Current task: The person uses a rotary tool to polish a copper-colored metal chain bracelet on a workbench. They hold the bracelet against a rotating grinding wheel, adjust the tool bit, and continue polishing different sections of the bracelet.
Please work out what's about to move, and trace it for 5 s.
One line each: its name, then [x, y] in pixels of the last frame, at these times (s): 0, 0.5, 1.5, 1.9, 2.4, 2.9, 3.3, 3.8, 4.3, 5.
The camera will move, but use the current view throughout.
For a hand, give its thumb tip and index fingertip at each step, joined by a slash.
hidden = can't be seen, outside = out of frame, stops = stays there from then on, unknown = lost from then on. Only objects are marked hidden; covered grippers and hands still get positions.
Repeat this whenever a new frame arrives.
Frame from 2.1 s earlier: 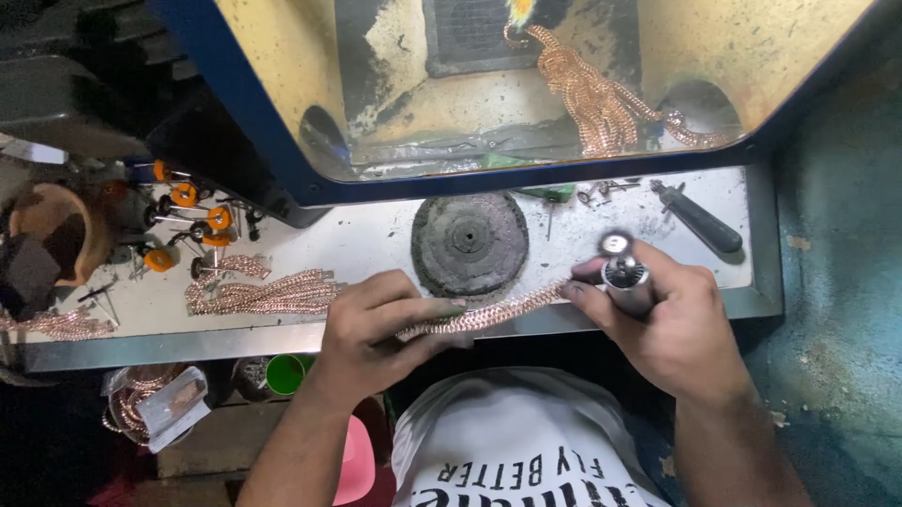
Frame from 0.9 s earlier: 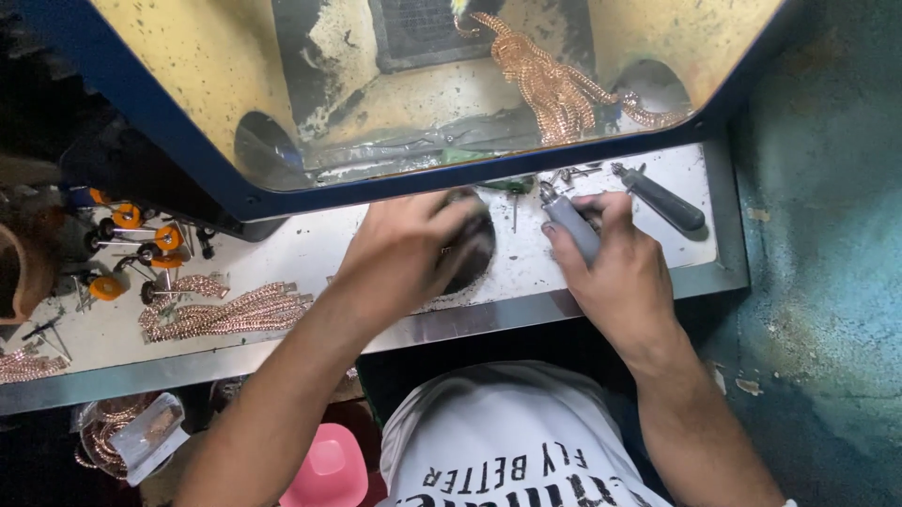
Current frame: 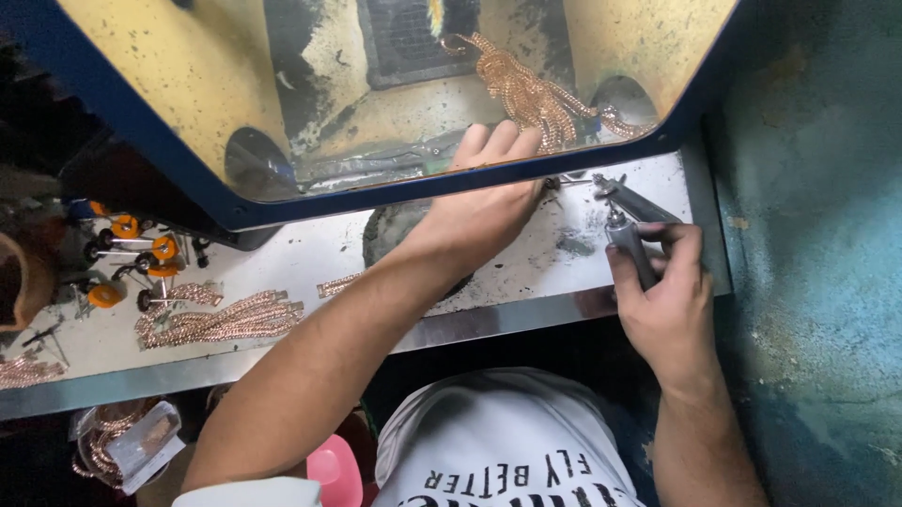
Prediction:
copper chain bracelet: [352, 283] [352, 283] [389, 279] [390, 272] [386, 273] stops
gray rotary tool handpiece: [631, 249] [547, 215] [541, 270] [533, 275] [514, 279] [513, 278] [514, 281] [516, 278] stops
small gray polishing wheel bit: [607, 194] [566, 209] [487, 237] [478, 247] [458, 258] stops
left hand: [526, 172]/[528, 179] [459, 179]/[457, 167] [445, 274]/[446, 258] [442, 269]/[447, 252] [443, 261]/[437, 257] [444, 259]/[438, 256] [442, 259]/[438, 256] [439, 263]/[446, 246] stops
right hand: [616, 246]/[654, 232] [533, 222]/[558, 200] [522, 276]/[542, 252] [512, 284]/[537, 261] [499, 292]/[514, 270] [501, 292]/[511, 273] [504, 293]/[512, 274] [502, 289]/[519, 263] [503, 290]/[521, 266] [508, 294]/[526, 268]

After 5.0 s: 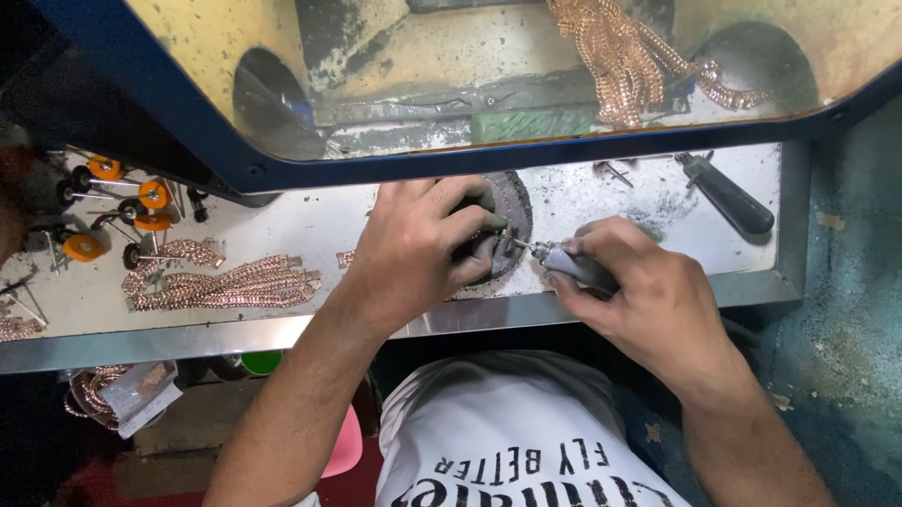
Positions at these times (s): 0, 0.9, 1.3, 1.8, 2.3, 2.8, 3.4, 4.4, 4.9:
gray rotary tool handpiece: [575, 266] [633, 179] [573, 268] [583, 266] [588, 269] [585, 270] [576, 267] [571, 265] [625, 248]
small gray polishing wheel bit: [506, 239] [505, 241] [505, 241] [514, 238] [518, 238] [515, 241] [509, 239] [505, 240] [587, 195]
right hand: [556, 283]/[582, 256] [611, 180]/[653, 174] [553, 280]/[575, 255] [564, 282]/[582, 250] [567, 283]/[590, 256] [560, 279]/[589, 258] [553, 281]/[584, 255] [551, 281]/[579, 253] [587, 254]/[632, 213]

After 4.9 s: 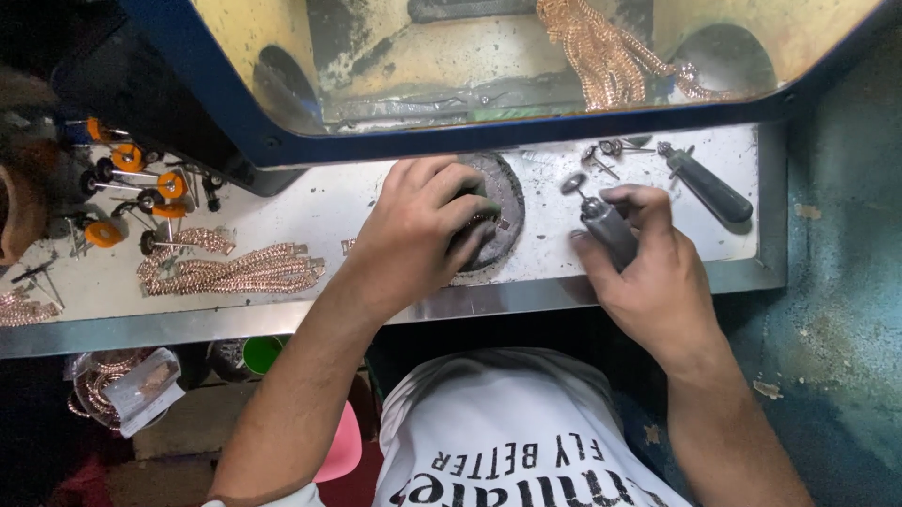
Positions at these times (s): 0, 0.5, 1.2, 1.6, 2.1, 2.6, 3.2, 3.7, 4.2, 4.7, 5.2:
copper chain bracelet: [423, 237] [434, 248] [458, 242] [454, 214] [450, 209] stops
gray rotary tool handpiece: [610, 232] [564, 257] [562, 257] [585, 238] [617, 169] [572, 281] [560, 282] [550, 283] [575, 281] [551, 286] [560, 288]
small gray polishing wheel bit: [574, 183] [537, 207] [530, 218] [548, 191] [532, 215] [517, 238] [506, 246] [501, 248] [525, 235] [501, 251] [507, 257]
left hand: [486, 229]/[491, 209] [492, 245]/[506, 226] [433, 235]/[438, 213] [441, 257]/[444, 211] [503, 282]/[506, 254] [507, 255]/[489, 235] [511, 259]/[485, 236] [508, 255]/[482, 228] [513, 260]/[485, 232] [505, 261]/[484, 231] [499, 268]/[485, 229]
right hand: [575, 239]/[615, 200] [502, 274]/[538, 235] [530, 274]/[537, 257] [555, 252]/[596, 212] [593, 175]/[625, 147] [547, 290]/[579, 259] [536, 291]/[566, 266] [531, 294]/[559, 267] [559, 290]/[583, 258] [537, 295]/[558, 269] [538, 297]/[567, 272]

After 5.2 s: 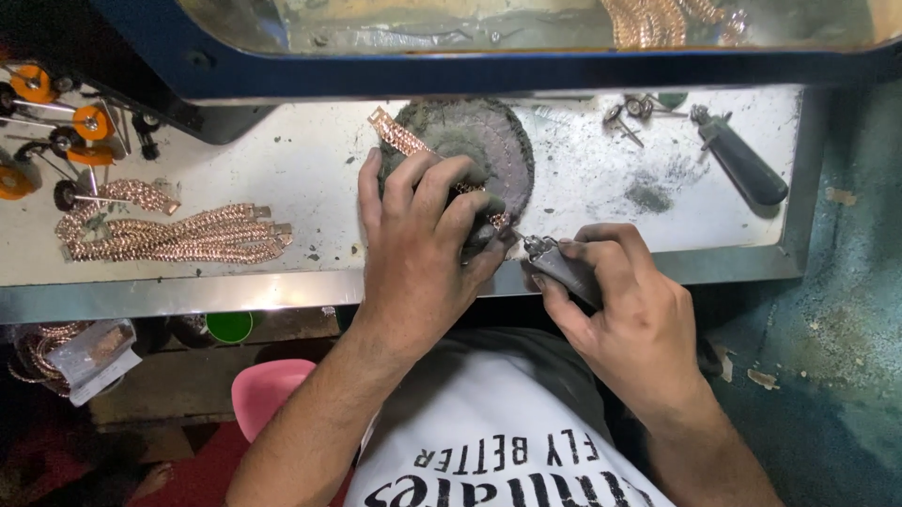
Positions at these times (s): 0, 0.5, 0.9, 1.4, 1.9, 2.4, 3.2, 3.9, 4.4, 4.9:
gray rotary tool handpiece: [565, 270] [580, 223] [547, 209] [558, 212] [553, 209] [575, 210] [499, 328] [442, 348] [482, 350] [515, 354]
black-handled chuck key: [741, 159] [741, 159] [741, 159] [741, 159] [741, 159] [741, 159] [741, 159] [725, 296] [619, 375] [654, 407]
small gray polishing wheel bit: [507, 232] hidden hidden hidden hidden [519, 170] [470, 273] [403, 310] [442, 307] [512, 326]
left hand: [497, 245]/[486, 199] [516, 255]/[495, 218] [534, 230]/[565, 133] [551, 249]/[582, 153] [549, 259]/[578, 157] [541, 251]/[576, 158] [493, 340]/[537, 293] [412, 351]/[469, 315] [444, 332]/[496, 312] [507, 357]/[540, 323]
right hand: [539, 280]/[574, 254] [551, 234]/[576, 202] [539, 245]/[560, 192] [541, 242]/[572, 196] [543, 241]/[567, 198] [561, 232]/[584, 187] [635, 281]/[665, 227] [672, 308]/[698, 260] [574, 382]/[577, 370] [616, 427]/[626, 406]

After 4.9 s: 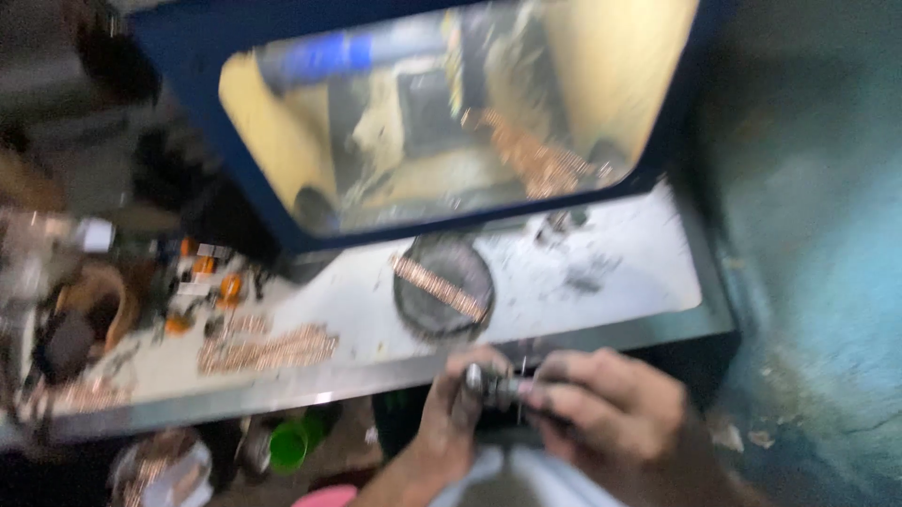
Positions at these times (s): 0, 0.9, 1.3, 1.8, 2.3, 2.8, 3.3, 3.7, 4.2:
gray rotary tool handpiece: [479, 394] [501, 357] [502, 345] [499, 346] [498, 344] [504, 359] [473, 377] [474, 426] [619, 322]
black-handled chuck key: [550, 397] [569, 366] [564, 356] [560, 356] [610, 321] [600, 301] stops
small gray polishing wheel bit: [474, 375] [499, 325] [506, 308] [492, 312] [496, 312] [512, 331] [545, 248] hidden hidden
dark bristle wheel bit: [205, 342] [205, 342] [205, 342] [205, 342] [205, 342] [205, 342] [205, 342] [193, 344] [178, 347]
left hand: [467, 390]/[498, 375] [493, 351]/[523, 327] [499, 330]/[523, 319] [490, 336]/[514, 330] [484, 329]/[522, 326] [502, 348]/[514, 361] [468, 346]/[489, 351] [429, 422]/[465, 403] [188, 366]/[160, 351]
right hand: [536, 420]/[530, 398] [574, 373]/[577, 355] [545, 376]/[539, 369] [541, 379]/[553, 320] [576, 326]/[591, 323] [522, 361]/[506, 310] [549, 269]/[552, 229] [483, 455]/[474, 394] [607, 357]/[600, 346]

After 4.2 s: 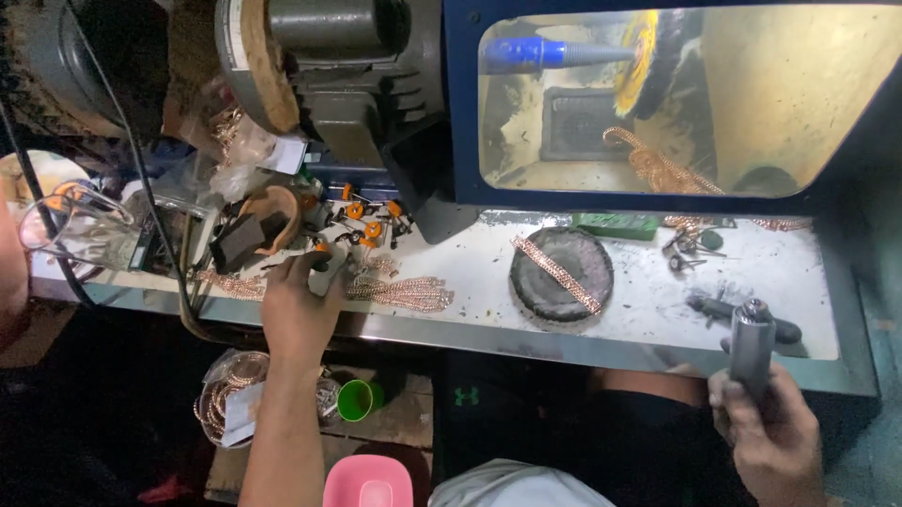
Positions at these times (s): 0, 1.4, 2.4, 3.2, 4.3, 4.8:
gray rotary tool handpiece: [751, 351] [613, 346] [602, 349] [532, 330] [579, 350] [603, 402]
black-handled chuck key: [747, 318] [747, 318] [747, 318] [738, 324] [656, 360] [690, 427]
dark bristle wheel bit: [335, 256] [568, 253] [561, 275] [501, 273] [550, 318] [615, 392]
left hand: [340, 273]/[322, 256] [569, 267]/[556, 256] [563, 286]/[555, 283] [501, 283]/[546, 316] [563, 323]/[597, 348] [627, 383]/[624, 399]
right hand: [729, 382]/[721, 372] [617, 384]/[610, 338] [603, 385]/[601, 340] [733, 332]/[744, 303] [666, 364]/[644, 336] [644, 451]/[664, 411]

